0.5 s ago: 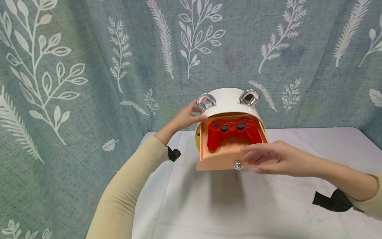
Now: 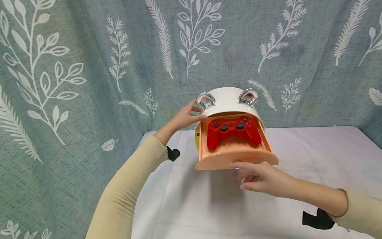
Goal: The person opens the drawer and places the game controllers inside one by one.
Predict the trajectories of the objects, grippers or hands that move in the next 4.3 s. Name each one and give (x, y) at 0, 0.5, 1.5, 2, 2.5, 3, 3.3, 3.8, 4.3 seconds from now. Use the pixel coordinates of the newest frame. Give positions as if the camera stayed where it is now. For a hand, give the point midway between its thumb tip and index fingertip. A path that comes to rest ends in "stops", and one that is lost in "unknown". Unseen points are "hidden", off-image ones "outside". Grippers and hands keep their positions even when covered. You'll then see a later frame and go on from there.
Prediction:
red game controller: (233, 130) (233, 130) (231, 126) (230, 121) (229, 116) hidden hidden hidden hidden
orange drawer: (236, 152) (235, 152) (232, 144) (232, 137) (230, 131) (230, 128) (229, 126) stops
right hand: (227, 177) (224, 171) (220, 157) (220, 146) (218, 137) (217, 133) (217, 131) (217, 128) (216, 126)

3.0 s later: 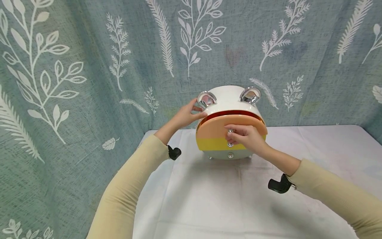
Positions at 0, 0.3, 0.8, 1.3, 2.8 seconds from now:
right hand: (218, 132) (218, 130) (218, 127) (217, 125) (220, 142)

